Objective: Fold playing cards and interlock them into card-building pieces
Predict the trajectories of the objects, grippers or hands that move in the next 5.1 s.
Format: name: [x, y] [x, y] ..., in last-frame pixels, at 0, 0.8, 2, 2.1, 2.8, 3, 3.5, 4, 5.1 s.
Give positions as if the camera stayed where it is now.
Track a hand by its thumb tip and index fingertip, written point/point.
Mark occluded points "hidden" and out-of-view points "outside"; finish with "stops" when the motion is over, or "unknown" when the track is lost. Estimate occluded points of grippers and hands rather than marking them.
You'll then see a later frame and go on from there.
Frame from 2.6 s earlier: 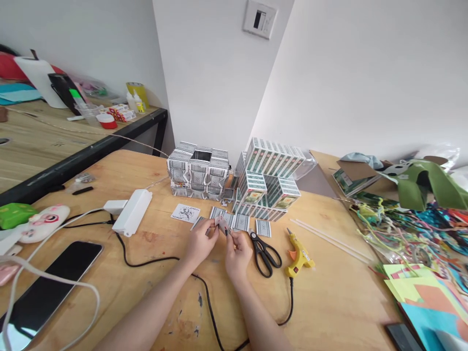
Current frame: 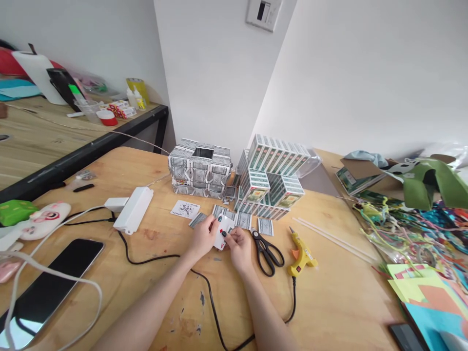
left hand: [219, 222]/[215, 231] [220, 224]/[220, 233] [221, 226]/[222, 217] [221, 226]/[222, 216] [221, 226]/[222, 217] [221, 227]/[223, 217] [221, 226]/[223, 216] [221, 226]/[222, 216] [222, 227]/[223, 224]
right hand: [226, 233]/[231, 238] [232, 230]/[231, 226] [238, 230]/[240, 219] [237, 230]/[239, 219] [237, 229]/[240, 217] [237, 229]/[239, 218] [236, 229]/[238, 218] [236, 229]/[237, 218] [235, 230]/[232, 227]

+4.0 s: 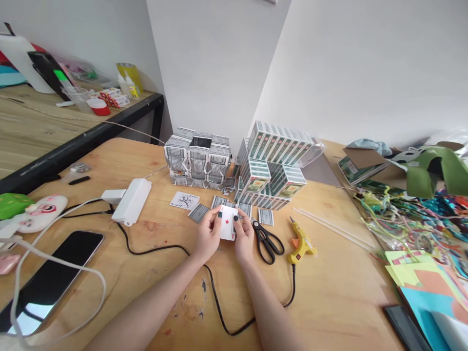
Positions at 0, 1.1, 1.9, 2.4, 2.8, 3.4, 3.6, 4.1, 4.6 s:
ace of diamonds playing card: [227, 222] [226, 225] [225, 228] [229, 232] [223, 235] [219, 229] stops
left hand: [220, 217]/[221, 207] [221, 218]/[222, 215] [220, 219]/[223, 217] [217, 221]/[223, 222] [219, 222]/[223, 224] [223, 218]/[225, 216] [222, 216]/[222, 217] [222, 219]/[223, 223] [219, 215]/[220, 220]
right hand: [236, 219]/[237, 209] [234, 220]/[231, 217] [235, 223]/[232, 220] [232, 225]/[231, 223] [230, 220]/[229, 227] [227, 222]/[228, 226] [225, 223]/[226, 227] [224, 221]/[224, 229] [225, 227]/[220, 226]

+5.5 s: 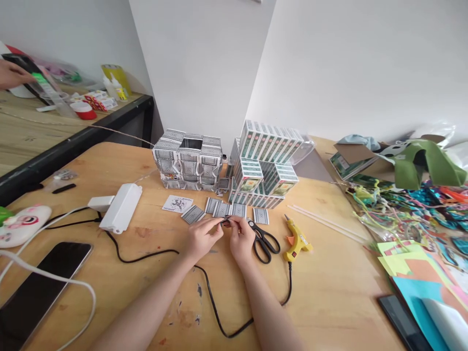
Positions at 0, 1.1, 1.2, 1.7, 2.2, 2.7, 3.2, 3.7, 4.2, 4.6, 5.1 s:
ace of diamonds playing card: [226, 223] [226, 220] [224, 219] [223, 217] [222, 218] [219, 220] [218, 214] [218, 220] [216, 226] stops
left hand: [219, 225]/[225, 220] [217, 223]/[222, 217] [217, 222]/[221, 217] [214, 221]/[220, 214] [213, 220]/[219, 213] [218, 218]/[216, 213] [207, 209]/[211, 207] [210, 215]/[213, 212] [208, 220]/[212, 224] [210, 219]/[216, 217] [212, 221]/[217, 220]
right hand: [233, 222]/[229, 221] [234, 225]/[228, 218] [230, 224]/[227, 218] [230, 224]/[227, 217] [229, 222]/[226, 217] [232, 216]/[233, 219] [231, 216]/[231, 217] [223, 224]/[225, 213] stops

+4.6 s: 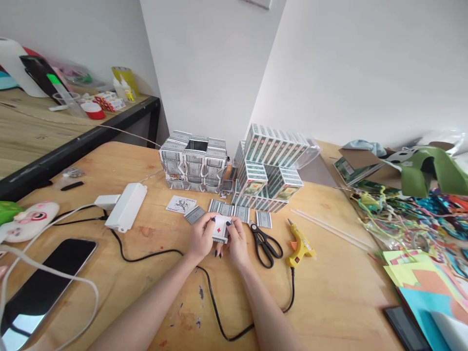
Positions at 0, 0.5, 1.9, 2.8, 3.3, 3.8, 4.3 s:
right hand: [227, 224]/[226, 224] [227, 225]/[227, 225] [225, 224]/[217, 226] [220, 229]/[211, 234] [223, 227]/[220, 240] [224, 232]/[220, 241] [222, 229]/[213, 225]

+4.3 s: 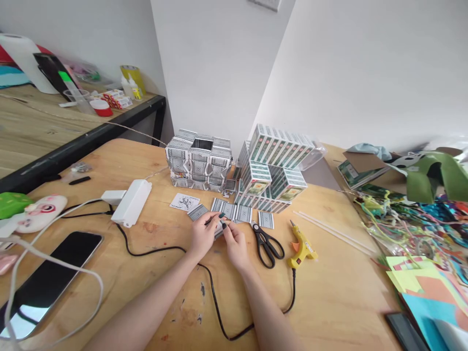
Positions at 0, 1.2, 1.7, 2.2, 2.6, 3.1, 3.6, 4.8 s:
ace of diamonds playing card: [219, 227] [230, 222] [227, 222] [228, 222] [228, 223] [224, 222] [224, 222] [225, 227]
left hand: [219, 216]/[221, 215] [224, 223]/[229, 217] [219, 224]/[227, 217] [222, 225]/[228, 218] [219, 227]/[228, 219] [216, 225]/[222, 216] [218, 223]/[218, 212] [214, 221]/[219, 213]
right hand: [225, 227]/[216, 223] [237, 224]/[234, 218] [236, 223]/[233, 217] [234, 223]/[231, 218] [238, 224]/[232, 217] [233, 224]/[232, 218] [232, 225]/[231, 218] [229, 224]/[223, 221]

